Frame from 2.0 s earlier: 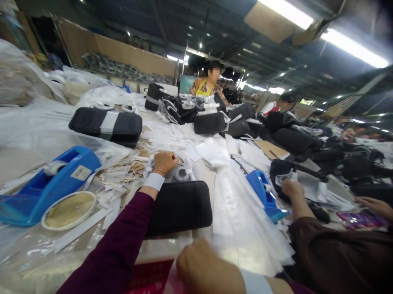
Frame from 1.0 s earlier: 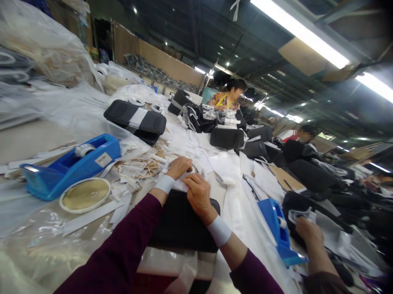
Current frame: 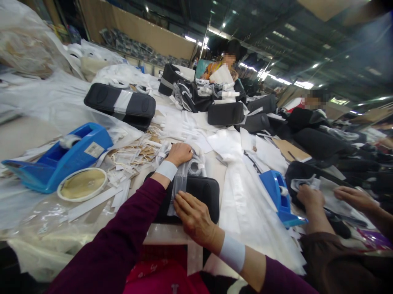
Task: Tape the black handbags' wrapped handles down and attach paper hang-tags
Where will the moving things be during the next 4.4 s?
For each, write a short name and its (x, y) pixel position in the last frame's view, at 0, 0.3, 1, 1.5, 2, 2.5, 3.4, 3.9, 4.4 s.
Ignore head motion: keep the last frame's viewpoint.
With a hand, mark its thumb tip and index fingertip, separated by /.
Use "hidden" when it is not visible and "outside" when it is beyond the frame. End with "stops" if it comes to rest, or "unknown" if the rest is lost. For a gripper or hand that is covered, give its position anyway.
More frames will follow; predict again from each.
wide translucent tape strip: (195, 256) (195, 256) (195, 256) (195, 256) (195, 256) outside outside outside (173, 208)
left hand: (190, 153)/(188, 153) (189, 152)/(187, 154) (186, 177)/(188, 163) (188, 176)/(187, 165) (182, 187)/(188, 176) (181, 197)/(189, 186) (177, 209)/(187, 192) (177, 209)/(187, 192) (164, 209)/(174, 203)
right hand: (179, 213)/(171, 205) (177, 219)/(170, 212) (178, 219)/(171, 212) (177, 220)/(173, 215) (177, 219)/(173, 216) (215, 263)/(196, 249) (159, 280)/(152, 273) (160, 287)/(146, 285) (182, 185)/(181, 190)

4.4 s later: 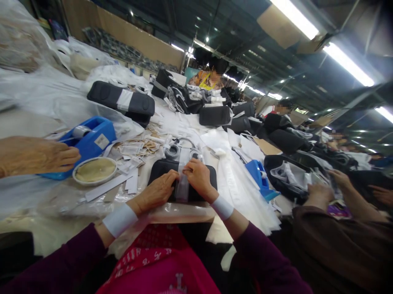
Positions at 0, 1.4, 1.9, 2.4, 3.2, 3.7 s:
right hand: (186, 169)/(186, 173) (289, 179)/(286, 181) (286, 185)/(284, 183) unknown

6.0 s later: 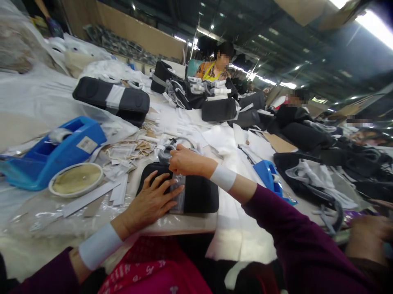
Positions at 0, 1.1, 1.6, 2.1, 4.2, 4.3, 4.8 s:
black handbag with wrapped handles: (179, 189) (181, 188) (178, 188) (187, 190) stops
small white foam roll: hidden hidden hidden (153, 140) (191, 145) stops
small paper tag: hidden hidden hidden hidden (207, 138) (202, 145) (200, 140)
left hand: (174, 201)/(184, 189) (160, 187)/(172, 173) (160, 166)/(154, 152) (149, 127)/(151, 130) (186, 147)/(185, 150) (186, 147)/(185, 150) (189, 150)/(187, 151)
right hand: (176, 169)/(178, 174) (210, 152)/(215, 147) (209, 166)/(212, 162) (209, 152)/(207, 148) (202, 133)/(203, 135) (196, 143)/(197, 144) (193, 149)/(190, 151)

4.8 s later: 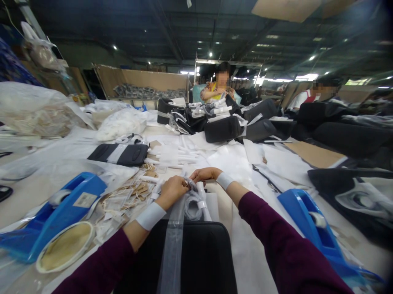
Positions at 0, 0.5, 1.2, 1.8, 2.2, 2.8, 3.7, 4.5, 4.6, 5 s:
small paper tag: (199, 175) (195, 170) (181, 174) (198, 164) (212, 176) hidden hidden hidden hidden hidden
left hand: (187, 188)/(186, 190) (189, 179)/(186, 181) (180, 176)/(178, 164) (192, 171)/(193, 170) unknown
right hand: (192, 186)/(190, 188) (196, 174)/(192, 167) (189, 181)/(189, 180) (192, 173)/(193, 175) (216, 163)/(222, 166) outside outside unknown

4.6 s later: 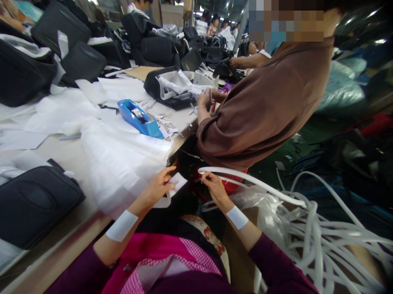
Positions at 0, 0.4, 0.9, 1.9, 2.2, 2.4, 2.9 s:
white paper strip: (177, 183) (178, 213) (161, 198) (162, 200) stops
left hand: (176, 186)/(178, 170) (172, 200)/(180, 187) (171, 215)/(179, 203) (165, 220)/(176, 209) stops
right hand: (201, 179)/(204, 180) (185, 154)/(186, 156) (177, 139)/(179, 139) (181, 145)/(186, 143) (182, 148)/(185, 144) (181, 148)/(184, 144) (178, 142)/(184, 138)

